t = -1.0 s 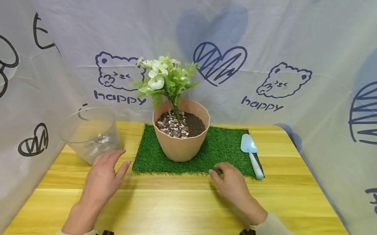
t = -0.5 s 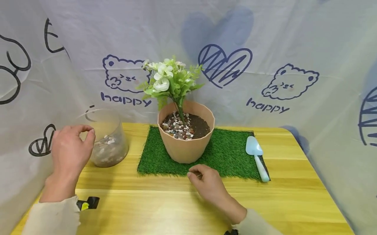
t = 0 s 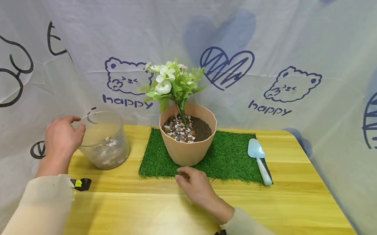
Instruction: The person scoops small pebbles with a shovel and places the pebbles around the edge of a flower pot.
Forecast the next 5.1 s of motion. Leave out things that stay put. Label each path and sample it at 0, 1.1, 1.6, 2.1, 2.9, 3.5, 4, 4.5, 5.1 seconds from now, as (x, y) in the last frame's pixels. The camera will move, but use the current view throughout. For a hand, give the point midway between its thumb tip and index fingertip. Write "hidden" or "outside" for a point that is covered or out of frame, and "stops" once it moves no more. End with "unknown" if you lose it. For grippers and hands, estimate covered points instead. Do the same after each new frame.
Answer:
clear plastic tub of pebbles: (104, 140) (102, 140) (103, 148) (103, 157) (111, 176) (135, 183) (159, 188) (185, 189) (202, 186)
right hand: (176, 170) (171, 170) (170, 169) (170, 168) (170, 172) (173, 167) (185, 164) (205, 160) (218, 156)

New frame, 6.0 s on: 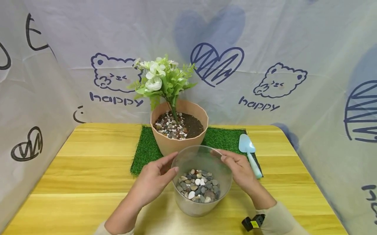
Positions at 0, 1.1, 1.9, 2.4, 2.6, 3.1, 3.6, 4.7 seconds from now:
small light blue shovel: (249, 153) (249, 153) (249, 153) (250, 153) (250, 151) (251, 150) (254, 147) (222, 163)
right hand: (215, 151) (217, 153) (249, 162) (253, 164) (256, 159) (255, 155) (260, 146) (233, 155)

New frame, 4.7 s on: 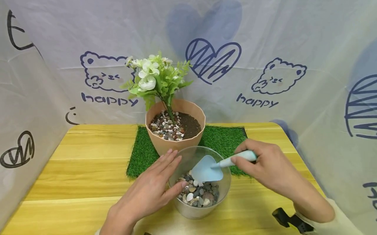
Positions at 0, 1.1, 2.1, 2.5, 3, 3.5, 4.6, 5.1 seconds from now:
small light blue shovel: (220, 164) (206, 171) (199, 178) (198, 179) (200, 180) (208, 175) (222, 138) (210, 112)
right hand: (231, 156) (207, 165) (201, 167) (202, 167) (210, 165) (223, 160) (241, 128) (221, 105)

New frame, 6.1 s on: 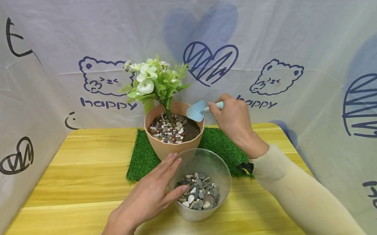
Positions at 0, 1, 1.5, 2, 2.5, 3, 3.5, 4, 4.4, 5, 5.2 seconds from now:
small light blue shovel: (204, 110) (215, 164) (205, 168) (204, 170) (205, 171) (206, 175) (207, 174) (208, 175) (202, 180) (198, 183) (200, 184)
right hand: (211, 106) (218, 158) (212, 169) (209, 171) (212, 174) (208, 174) (210, 172) (211, 172) (206, 175) stops

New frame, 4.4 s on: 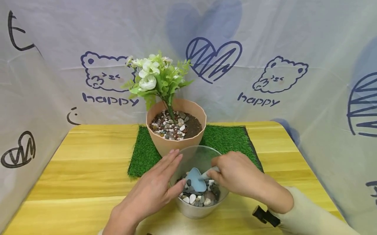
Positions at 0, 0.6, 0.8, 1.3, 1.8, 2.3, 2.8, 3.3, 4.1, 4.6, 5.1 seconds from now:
small light blue shovel: (203, 177) (199, 180) (201, 181) (203, 181) (204, 183) (214, 176) (223, 167) (221, 122) (220, 114) (220, 112) (217, 112)
right hand: (208, 173) (205, 171) (207, 171) (213, 169) (216, 169) (229, 162) (241, 154) (240, 119) (229, 110) stops

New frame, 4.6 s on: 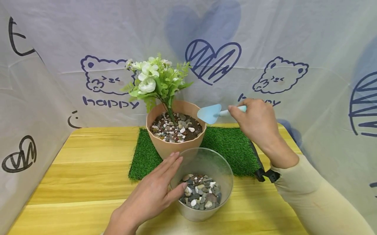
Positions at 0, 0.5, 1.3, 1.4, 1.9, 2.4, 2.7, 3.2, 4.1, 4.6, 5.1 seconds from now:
small light blue shovel: (220, 114) (217, 113) (219, 158) (217, 164) (210, 172) (212, 175) (213, 176) (209, 180) (202, 183) stops
right hand: (228, 110) (226, 111) (228, 151) (223, 159) (214, 166) (213, 170) (213, 170) (209, 170) stops

